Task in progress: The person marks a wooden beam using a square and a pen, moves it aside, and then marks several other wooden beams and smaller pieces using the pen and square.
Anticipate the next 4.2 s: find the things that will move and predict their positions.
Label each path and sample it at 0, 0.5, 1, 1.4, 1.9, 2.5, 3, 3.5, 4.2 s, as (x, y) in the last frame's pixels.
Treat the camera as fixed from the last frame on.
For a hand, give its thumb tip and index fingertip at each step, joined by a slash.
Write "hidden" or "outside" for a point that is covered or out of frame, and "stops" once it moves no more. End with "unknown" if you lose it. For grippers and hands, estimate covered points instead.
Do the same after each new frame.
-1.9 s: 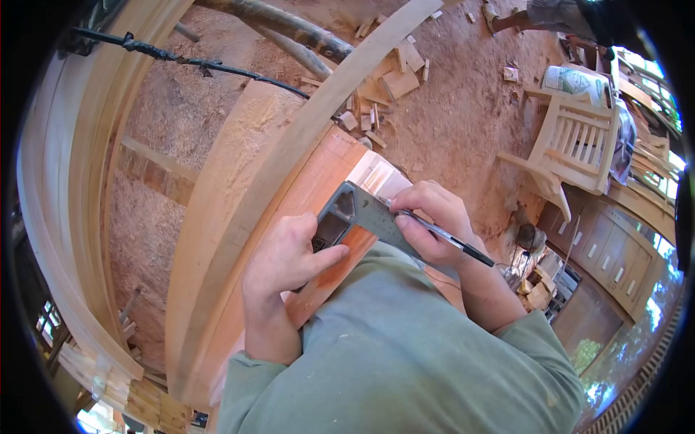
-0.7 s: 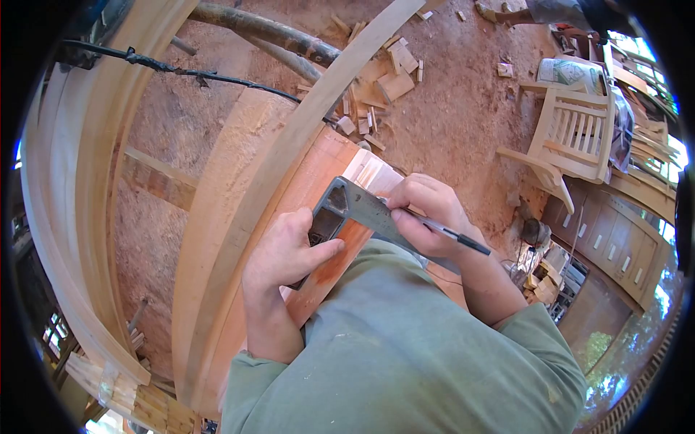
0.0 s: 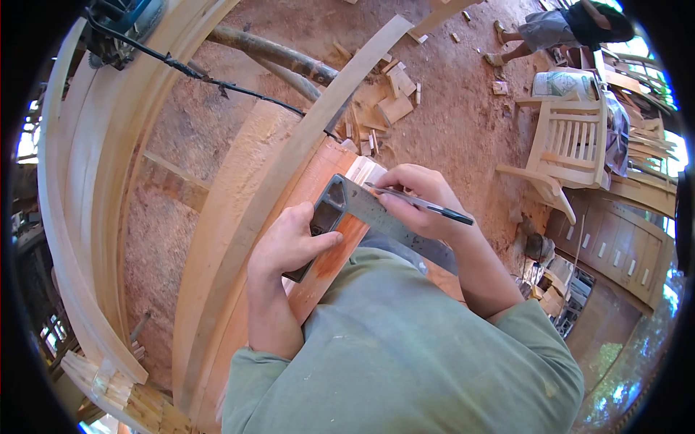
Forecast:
metal try square: (357, 202) (360, 202) (360, 203) (361, 202) (352, 198) (378, 104) (344, 97) (326, 106) (360, 158)
black-capped pen: (424, 204) (411, 171) (382, 160) (390, 149) (411, 235) (423, 172) (411, 161) (390, 174) (423, 224)
left hand: (338, 238)/(317, 227) (339, 238)/(318, 227) (338, 238)/(319, 227) (338, 238)/(318, 225) (328, 246)/(307, 236) (284, 356)/(258, 351) (272, 354)/(262, 353) (272, 363)/(250, 336) (254, 227)/(223, 205)
right hand: (389, 197)/(386, 188) (382, 193)/(383, 191) (381, 194)/(384, 190) (370, 186)/(371, 183) (395, 237)/(403, 207) (402, 181)/(400, 163) (385, 175)/(387, 152) (369, 178)/(384, 155) (391, 218)/(410, 197)

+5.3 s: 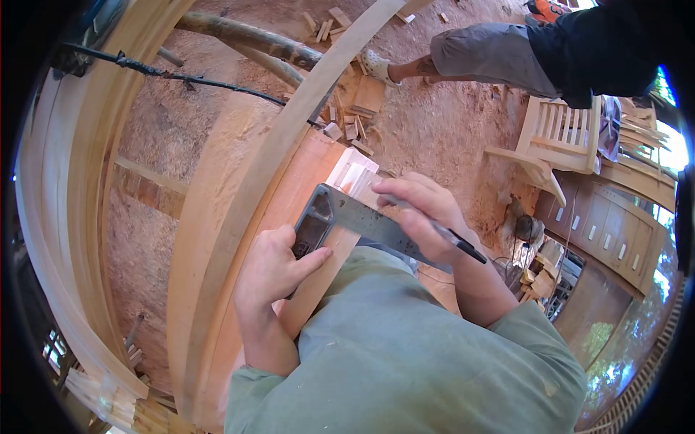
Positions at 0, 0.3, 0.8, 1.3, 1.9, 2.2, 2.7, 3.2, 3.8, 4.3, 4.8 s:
metal try square: (347, 212) (344, 211) (343, 211) (343, 210) (342, 209) (344, 208) (344, 207) (357, 181) (325, 121) (282, 64) (278, 52)
black-capped pen: (440, 229) (423, 229) (421, 228) (423, 222) (426, 227) (428, 219) (438, 221) (426, 234) (403, 183) (367, 130) (365, 136)
curved wooden beam with a reddish patch: (301, 304) (301, 304) (301, 304) (301, 304) (301, 304) (301, 304) (301, 304) (301, 304) (297, 296) (275, 300) (258, 325)
left hand: (327, 252)/(293, 254) (325, 255)/(292, 256) (327, 252)/(297, 256) (327, 253)/(296, 257) (326, 252)/(300, 253) (324, 251)/(301, 250) (326, 251)/(306, 245) (268, 251)/(278, 251) (285, 332)/(265, 336) (266, 346)/(244, 326) (263, 334)/(246, 329)
right hand: (402, 219)/(384, 192) (384, 219)/(376, 207) (381, 217)/(374, 207) (381, 216)/(376, 206) (386, 220)/(382, 212) (397, 219)/(395, 216) (398, 223)/(400, 221) (409, 225)/(410, 198) (379, 187)/(377, 154) (330, 151)/(342, 122) (337, 128)/(343, 105)

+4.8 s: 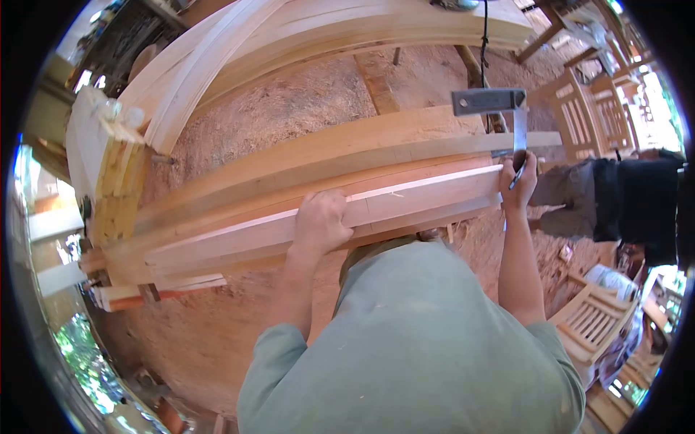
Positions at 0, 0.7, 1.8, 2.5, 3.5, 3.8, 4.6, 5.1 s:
metal try square: (517, 109) (538, 134) (437, 164) (437, 168) (441, 171) (438, 169) (448, 160) (509, 145)
black-capped pen: (517, 176) (518, 184) (448, 197) (447, 200) (448, 202) (449, 202) (462, 194) (520, 189)
curved wooden beam with a reddish patch: (364, 209) (311, 234) (223, 111) (247, 86) (250, 17) (256, 18) (239, 50) (239, 50)
curved pale wooden beam: (375, 227) (375, 227) (375, 227) (375, 227) (375, 227) (375, 227) (363, 219) (362, 210)
left hand: (348, 223)/(344, 206) (276, 248)/(251, 233) (216, 168)/(197, 167) (193, 236)/(177, 234) (215, 78)/(191, 78) (219, 102)/(200, 87) (356, 239)/(347, 217) (379, 224)/(369, 211)
right hand: (510, 160)/(518, 154) (518, 174)/(519, 168) (454, 184)/(462, 179) (459, 189)/(464, 180) (456, 193)/(464, 183) (453, 190)/(463, 182) (476, 188)/(479, 178) (513, 180)/(517, 180)

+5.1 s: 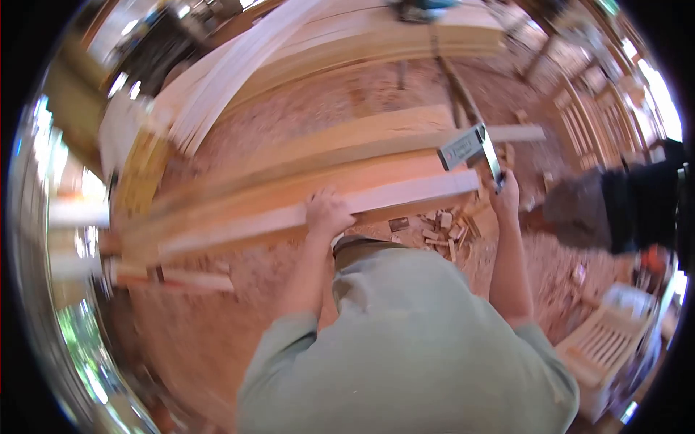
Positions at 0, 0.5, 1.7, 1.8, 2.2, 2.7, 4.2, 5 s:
metal try square: (481, 139) (477, 149) (497, 154) (493, 149) (493, 159) (469, 179) (456, 186) (454, 186)
black-capped pen: (498, 182) (489, 176) (497, 204) (491, 199) (488, 206) (480, 226) (504, 221) (498, 211)
curved pale wooden beam: (342, 206) (305, 215) (383, 206) (386, 203) (394, 208) (443, 181) stops
left hand: (350, 214)/(342, 202) (273, 220)/(253, 227) (245, 221)/(256, 234) (240, 215)/(252, 225) (245, 207)/(253, 215) (370, 169)/(357, 178) (432, 182)/(415, 170) (426, 175)/(409, 174)
right hand: (488, 173)/(496, 174) (472, 171)/(476, 173) (485, 185)/(491, 182) (483, 181)/(489, 178) (484, 187)/(489, 183) (476, 211)/(484, 207) (497, 205)/(496, 200) (490, 202)/(491, 198)

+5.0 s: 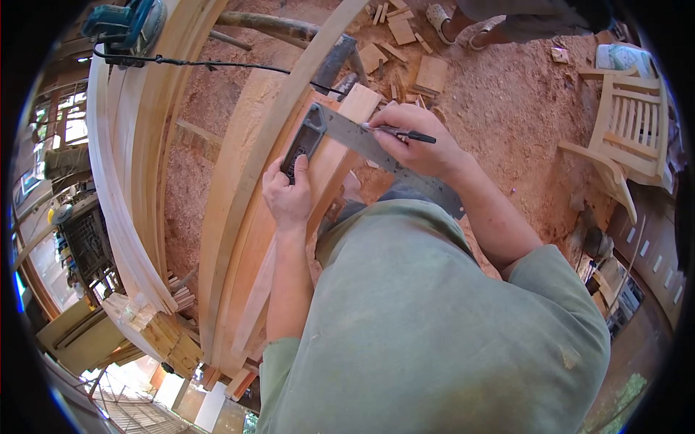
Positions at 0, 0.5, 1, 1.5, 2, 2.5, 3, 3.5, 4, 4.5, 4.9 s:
metal try square: (342, 129) (342, 129) (341, 127) (342, 128) (342, 127) (340, 129) (355, 15) (345, 30) (342, 25) (351, 92) (334, 135)
black-capped pen: (402, 132) (390, 110) (377, 116) (380, 123) (384, 124) (404, 159) (390, 80) (380, 85) (379, 79) (412, 141) (389, 173)
curved pale wooden beam: (273, 255) (273, 255) (273, 255) (273, 255) (273, 255) (273, 255) (296, 224) (293, 223) (294, 215) (312, 205) (312, 205)
left hand: (302, 158)/(291, 167) (293, 155)/(293, 167) (289, 155)/(291, 168) (290, 154)/(292, 171) (290, 155)/(293, 171) (294, 159)/(290, 161) (275, 297)/(254, 283) (276, 287)/(260, 280) (276, 291)/(256, 288) (271, 199)/(265, 188) (265, 167)/(270, 171)
right hand: (382, 133)/(379, 126) (371, 116)/(365, 111) (360, 122)/(353, 113) (364, 127)/(359, 120) (366, 128)/(360, 121) (392, 175)/(395, 151) (366, 81)/(387, 76) (357, 89)/(385, 84) (361, 94)/(368, 82) (388, 157)/(406, 133) (371, 180)/(389, 164)

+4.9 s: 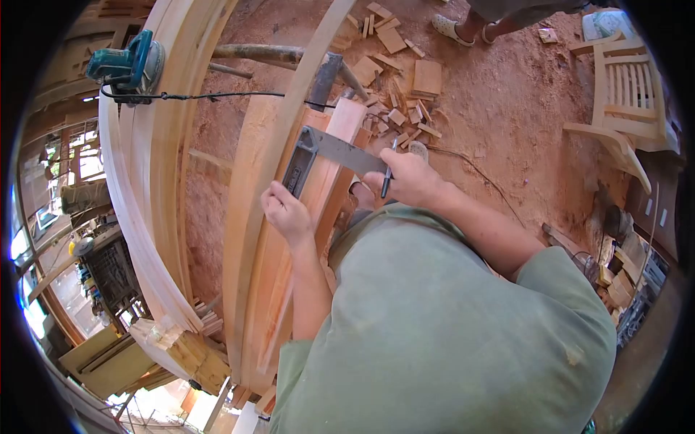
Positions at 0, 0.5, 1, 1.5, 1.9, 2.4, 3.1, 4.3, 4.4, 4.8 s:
black-capped pen: (388, 177) (380, 155) (383, 157) (397, 131) (390, 121) (369, 138) (373, 126) (319, 100) stops
left hand: (272, 185)/(278, 188) (286, 175)/(294, 191) stops
right hand: (371, 185)/(387, 168) (371, 147)/(365, 139) (376, 150)/(363, 143) (385, 128)/(382, 122) (372, 123)/(363, 117) (351, 143)/(344, 133) (359, 135)/(353, 130) (330, 123)/(342, 122) stops

